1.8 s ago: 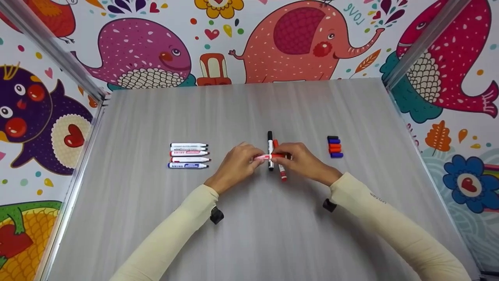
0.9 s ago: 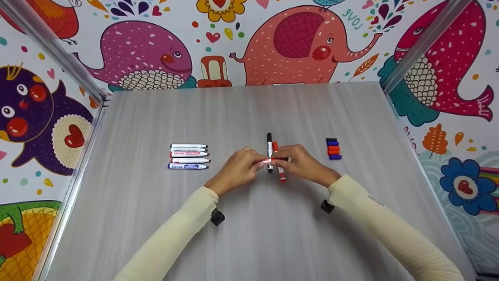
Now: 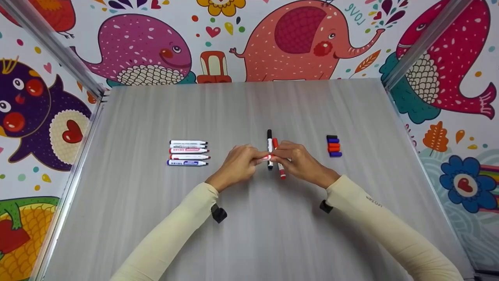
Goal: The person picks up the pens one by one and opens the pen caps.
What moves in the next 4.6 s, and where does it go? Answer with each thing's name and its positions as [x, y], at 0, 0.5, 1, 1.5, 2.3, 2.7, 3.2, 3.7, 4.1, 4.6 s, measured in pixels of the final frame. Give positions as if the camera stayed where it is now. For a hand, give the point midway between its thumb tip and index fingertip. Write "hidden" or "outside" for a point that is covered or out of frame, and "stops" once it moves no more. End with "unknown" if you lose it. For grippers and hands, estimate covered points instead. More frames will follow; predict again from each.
white marker with red label: [265, 158] [265, 158] [265, 162] [262, 157] [240, 163] [223, 167] [209, 172] [196, 176] [193, 174] [195, 171]
red marker cap: [275, 157] [275, 157] [283, 149] [288, 148] [302, 155] [311, 158] [323, 161] [333, 161] stops
left hand: [266, 161] [266, 161] [266, 163] [263, 163] [241, 168] [224, 172] [210, 177] [197, 180] [192, 177] [191, 174]
right hand: [269, 163] [270, 164] [279, 156] [285, 155] [299, 162] [309, 164] [322, 169] [331, 169] [334, 167] [333, 165]

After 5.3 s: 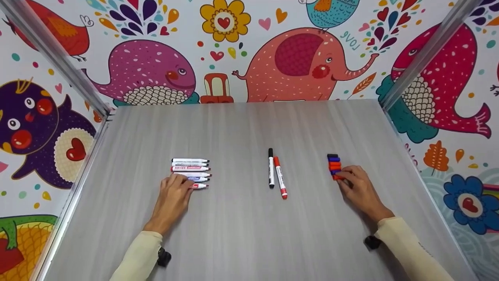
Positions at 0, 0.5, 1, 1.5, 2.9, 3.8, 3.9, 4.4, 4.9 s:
left hand: [192, 189] [192, 188] [197, 189] [223, 192] [257, 189] [269, 188] stops
right hand: [336, 183] [337, 181] [330, 178] [310, 177] [287, 167] [276, 160] [275, 159] [270, 156] [267, 158]

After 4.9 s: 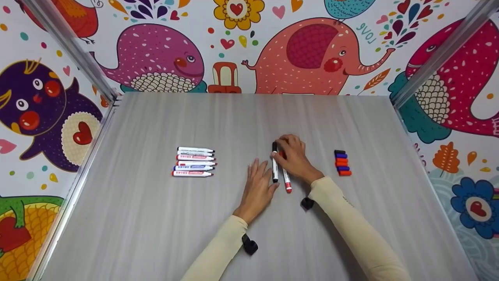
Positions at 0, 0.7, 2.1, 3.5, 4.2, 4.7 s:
white marker with black ends: [274, 164] [271, 166] [261, 169] [265, 179] [268, 180] [267, 185]
black marker cap: [274, 146] [274, 147] [281, 163] [285, 177] [286, 179] [286, 183]
left hand: [276, 181] [268, 182] [257, 177] [268, 185] [272, 187] [273, 190]
right hand: [274, 151] [274, 151] [278, 168] [277, 184] [277, 186] [278, 191]

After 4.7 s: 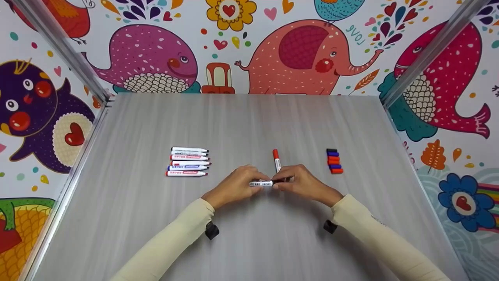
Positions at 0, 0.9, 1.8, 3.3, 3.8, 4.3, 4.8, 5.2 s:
white marker with black ends: [261, 183] [265, 181] [265, 178] [249, 175] [243, 179] [229, 182] [218, 181] [211, 181]
black marker cap: [279, 181] [279, 179] [276, 177] [295, 169] [301, 169] [306, 174] [313, 175] [316, 176]
left hand: [267, 189] [268, 185] [266, 182] [250, 184] [243, 186] [230, 188] [218, 186] [211, 186]
right hand: [272, 189] [272, 187] [273, 185] [292, 176] [298, 177] [303, 180] [310, 182] [315, 182]

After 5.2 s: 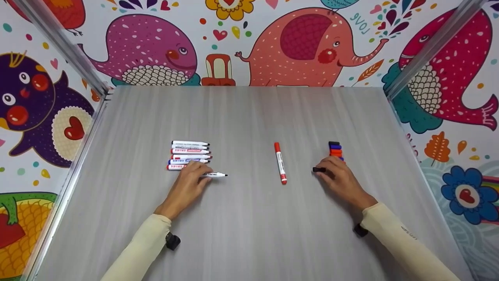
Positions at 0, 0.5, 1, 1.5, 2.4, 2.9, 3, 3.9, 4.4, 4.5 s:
white marker with black ends: [212, 175] [204, 175] [201, 176] [200, 174] [201, 171] [191, 170] stops
black marker cap: [318, 169] [330, 167] [336, 169] [340, 168] stops
left hand: [212, 179] [203, 179] [198, 180] [198, 178] [199, 174] [220, 177] [225, 178] [257, 179] [268, 182] [270, 182]
right hand: [316, 176] [327, 173] [335, 173] [338, 174] [337, 173] [325, 171] [322, 171] [297, 164] [289, 160] [288, 159]

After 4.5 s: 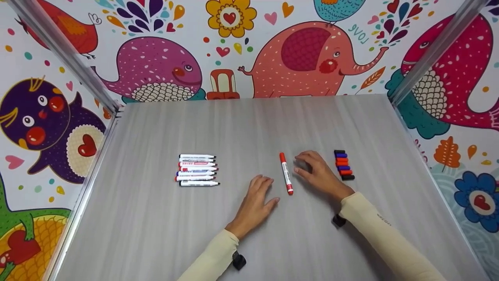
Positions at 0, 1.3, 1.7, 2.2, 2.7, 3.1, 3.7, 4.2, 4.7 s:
left hand: [276, 193] [288, 190] [288, 190] [289, 190] [290, 190] [288, 189] [283, 186] [273, 182] [272, 182]
right hand: [294, 169] [284, 162] [282, 161] [280, 161] [280, 161] [281, 161] [287, 158] [287, 170] [283, 181]

